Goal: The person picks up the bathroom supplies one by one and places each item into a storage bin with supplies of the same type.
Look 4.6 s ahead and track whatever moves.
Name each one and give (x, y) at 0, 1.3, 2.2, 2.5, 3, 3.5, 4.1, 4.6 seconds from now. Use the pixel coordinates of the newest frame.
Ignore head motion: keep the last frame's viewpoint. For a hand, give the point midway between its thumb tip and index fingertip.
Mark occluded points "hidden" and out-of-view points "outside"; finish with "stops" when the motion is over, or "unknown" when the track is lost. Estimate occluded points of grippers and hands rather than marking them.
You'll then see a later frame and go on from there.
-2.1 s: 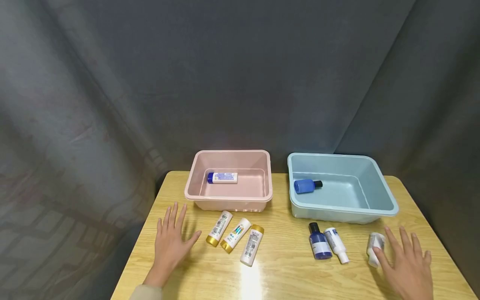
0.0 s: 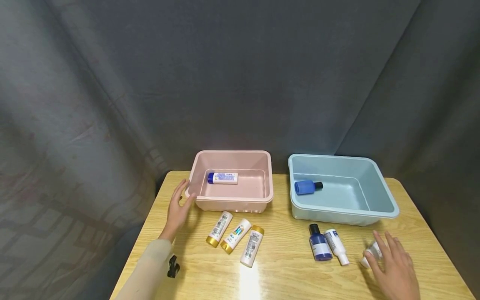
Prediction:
right hand: (379, 243) (338, 246) (299, 252) (292, 253) (279, 256) (266, 259) (257, 259) (252, 260)

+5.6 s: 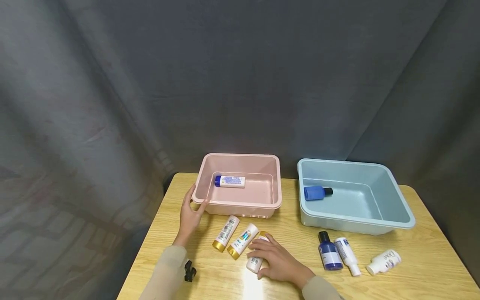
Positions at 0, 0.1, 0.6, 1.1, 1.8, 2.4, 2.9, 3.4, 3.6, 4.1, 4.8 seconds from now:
white gold-capped bottle with purple label: (257, 254) (258, 254) (258, 258) (257, 260) (260, 261) (260, 255) (260, 248) (257, 240) (255, 237) (253, 224) (250, 209)
right hand: (255, 271) (255, 269) (254, 265) (253, 266) (256, 267) (255, 260) (255, 253) (252, 245) (252, 241) (248, 229) (245, 214)

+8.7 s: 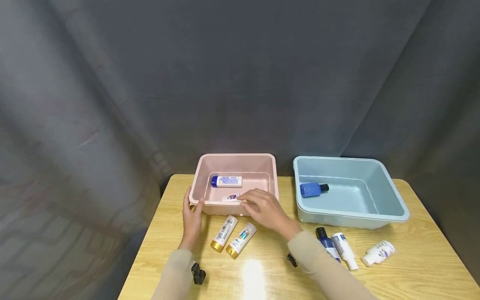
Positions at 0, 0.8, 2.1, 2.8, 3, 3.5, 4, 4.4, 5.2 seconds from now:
right hand: (242, 204) (239, 236) (242, 239) (240, 244) (240, 245) (242, 244) stops

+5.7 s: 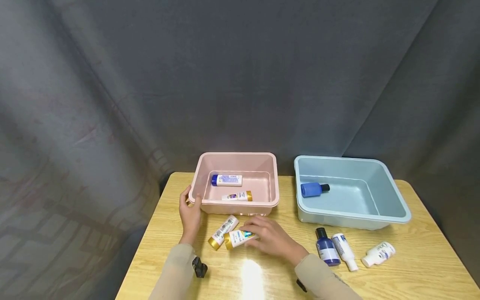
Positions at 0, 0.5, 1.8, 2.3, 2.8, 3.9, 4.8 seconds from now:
white gold-capped bottle with teal label: (241, 237) (238, 225) (249, 193) (251, 188) (250, 186) (252, 194) hidden
right hand: (245, 240) (244, 227) (253, 196) (253, 191) (252, 189) (253, 194) (254, 190)

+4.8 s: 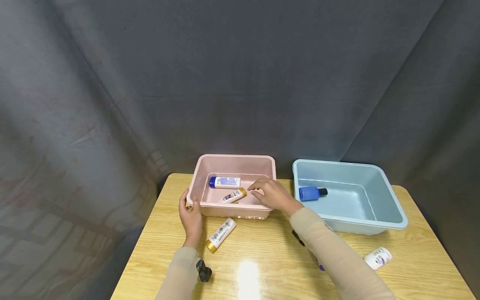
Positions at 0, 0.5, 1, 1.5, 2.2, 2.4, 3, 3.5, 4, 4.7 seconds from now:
right hand: (252, 193) (247, 195) (240, 203) (230, 218) (225, 235) (223, 238) stops

